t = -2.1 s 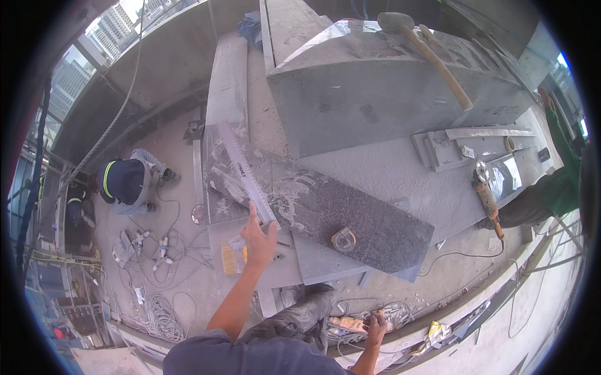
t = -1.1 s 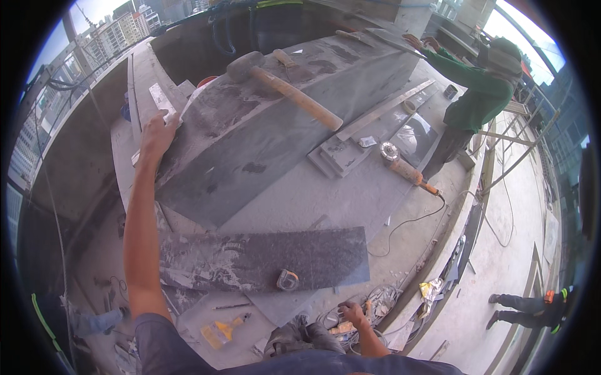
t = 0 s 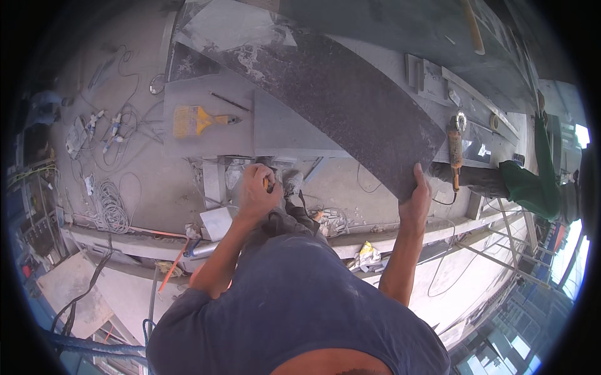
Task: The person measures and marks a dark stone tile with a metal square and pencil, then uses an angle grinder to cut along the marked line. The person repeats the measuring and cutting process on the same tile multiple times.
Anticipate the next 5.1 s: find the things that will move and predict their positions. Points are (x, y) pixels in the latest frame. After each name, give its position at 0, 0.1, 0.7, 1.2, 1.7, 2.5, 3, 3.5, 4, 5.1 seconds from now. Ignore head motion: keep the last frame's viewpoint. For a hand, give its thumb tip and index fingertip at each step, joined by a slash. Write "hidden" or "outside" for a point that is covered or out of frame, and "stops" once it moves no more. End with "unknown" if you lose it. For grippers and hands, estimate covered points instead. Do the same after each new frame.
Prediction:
dark speckled stone tile: (338, 94) (362, 99) (424, 60) (307, 78) (289, 83) (286, 91) stops
yellow tape measure: (268, 184) (256, 195) (252, 202) (244, 189) (238, 157) (282, 74) stops
left hand: (277, 184)/(271, 175) (266, 195)/(260, 189) (262, 202)/(251, 193) (252, 189)/(248, 180) (250, 160)/(234, 151) (290, 78)/(280, 55) stops
right hand: (421, 164)/(410, 160) (447, 162)/(435, 154) (494, 128)/(506, 112) (405, 157)/(398, 149) (373, 162)/(368, 157) (362, 128)/(378, 121) stops

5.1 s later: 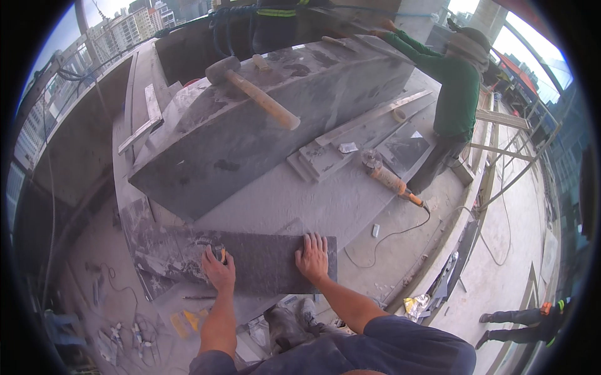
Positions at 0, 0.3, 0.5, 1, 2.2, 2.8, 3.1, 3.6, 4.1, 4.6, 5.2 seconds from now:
metal L-shaped square: (153, 104) (153, 104) (153, 104) (153, 104) (153, 104) (204, 178) (242, 223) (305, 284) (306, 275) (305, 272) (302, 271)
yellow tape measure: (219, 254) (220, 256) (220, 254) (220, 252) (165, 259) stops
left hand: (225, 255)/(208, 246) (226, 255)/(208, 245) (226, 253)/(207, 245) (227, 251)/(209, 243) (189, 259)/(171, 249) (203, 300)/(192, 289) (189, 294)/(180, 285) (266, 269)/(253, 260) (278, 260)/(265, 246) (282, 254)/(268, 240) (281, 252)/(270, 239)
right hand: (300, 251)/(308, 234) (300, 250)/(308, 234) (302, 250)/(308, 233) (324, 218)/(325, 205) (177, 112)/(185, 104) (149, 99)/(160, 94) unknown

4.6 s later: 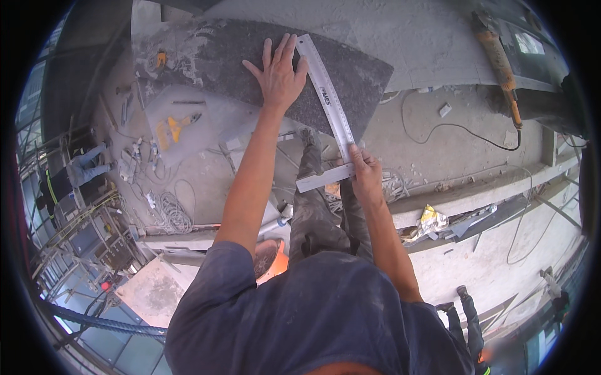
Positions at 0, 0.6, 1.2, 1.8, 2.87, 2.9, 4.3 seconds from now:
metal L-shaped square: (328, 97) (325, 93) (324, 92) (324, 93) (331, 108) (331, 108) (333, 100)
left hand: (308, 61)/(293, 37) (306, 58)/(295, 36) (310, 58)/(296, 36) (310, 58)/(297, 36) (314, 87)/(287, 33) (314, 88)/(288, 33) (327, 93)/(301, 34)
right hand: (353, 147)/(342, 152) (353, 150)/(339, 156) (354, 149)/(339, 155) (354, 149)/(338, 153) (352, 158)/(345, 148) (352, 158)/(345, 149) (536, 124)/(534, 130)

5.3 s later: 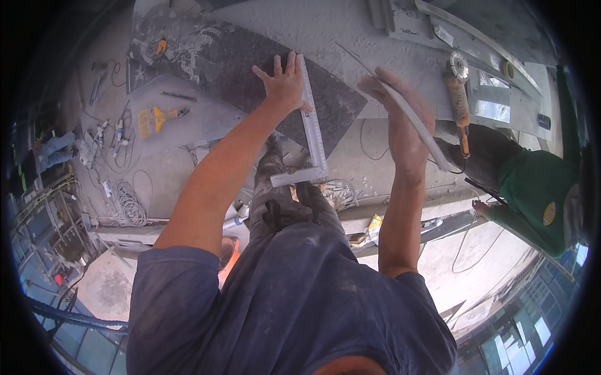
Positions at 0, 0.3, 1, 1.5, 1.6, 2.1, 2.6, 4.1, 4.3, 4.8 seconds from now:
thin pointed grey marking strip: (399, 103) (340, 98) (320, 96) (342, 111) (347, 106) (338, 106) (332, 109) (334, 112) (342, 125) (356, 191)
left hand: (307, 111)/(297, 56) (306, 111)/(296, 57) (304, 109)/(298, 57) (307, 106)/(296, 59) (307, 104)/(296, 56) (303, 107)/(295, 56) (305, 104)/(297, 62) (311, 138)/(311, 87) (309, 138)/(305, 84) (309, 141)/(304, 84)
right hand: (388, 98)/(374, 75) (337, 110)/(336, 96) (316, 103)/(319, 77) (318, 88)/(317, 75) (320, 82)/(320, 74) (321, 97)/(329, 83) (313, 124)/(337, 105) (316, 88)/(319, 81) (322, 101)/(322, 95) (356, 195)/(351, 174)

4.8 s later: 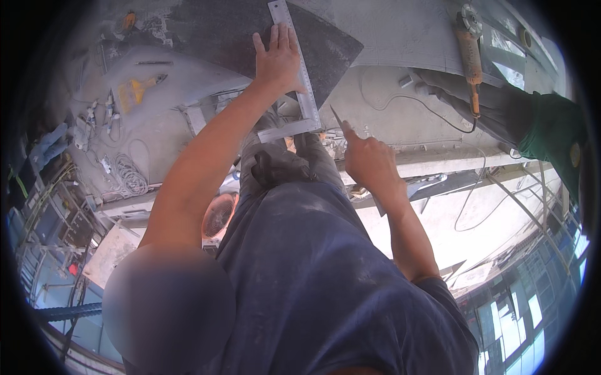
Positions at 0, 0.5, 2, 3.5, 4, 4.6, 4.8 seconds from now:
metal L-shaped square: (300, 70) (300, 67) (299, 67) (265, 72) (162, 120) (151, 100) (112, 122)
thin pointed grey marking strip: (353, 145) (324, 62) (324, 63) (313, 123) (242, 111) hidden hidden
left hand: (300, 91)/(289, 30) (302, 90)/(290, 30) (302, 90)/(292, 31) (285, 139)/(267, 112) (220, 140)/(213, 130) (173, 123)/(163, 120) (150, 132)/(143, 131)
right hand: (353, 151)/(347, 127) (303, 36)/(305, 18) (304, 39)/(303, 19) (294, 144)/(300, 137) (241, 114)/(244, 110) (275, 58)/(300, 38) (246, 1)/outside

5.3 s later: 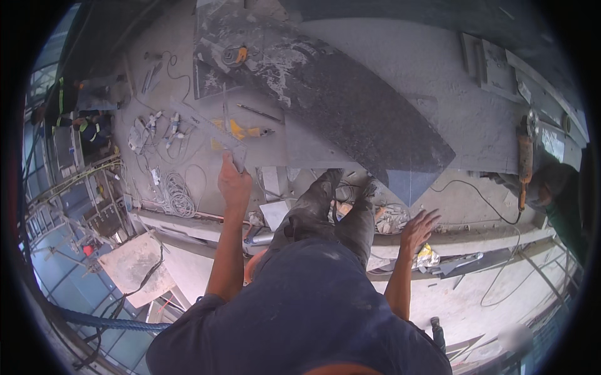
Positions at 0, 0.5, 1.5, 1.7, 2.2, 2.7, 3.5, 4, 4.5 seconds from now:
metal L-shaped square: (207, 128) (207, 94) hidden hidden hidden hidden hidden hidden hidden
dark speckled stone tile: (329, 98) (329, 98) (329, 98) (329, 98) (329, 98) (329, 98) (329, 98) (348, 104) (343, 112)
orange angle grinder: (526, 157) (526, 157) (526, 157) (526, 157) (526, 157) (526, 157) (524, 147) (492, 213) (460, 228)
left hand: (240, 166)/(230, 153) (227, 126)/(221, 114) outside unknown
right hand: (424, 209)/(437, 207) (429, 174)/(442, 162) (415, 176)/(430, 159) (414, 177)/(429, 159) (411, 180)/(424, 163) (503, 185)/(513, 176) (512, 165)/(522, 165) (476, 231)/(480, 225) (445, 245)/(448, 243)

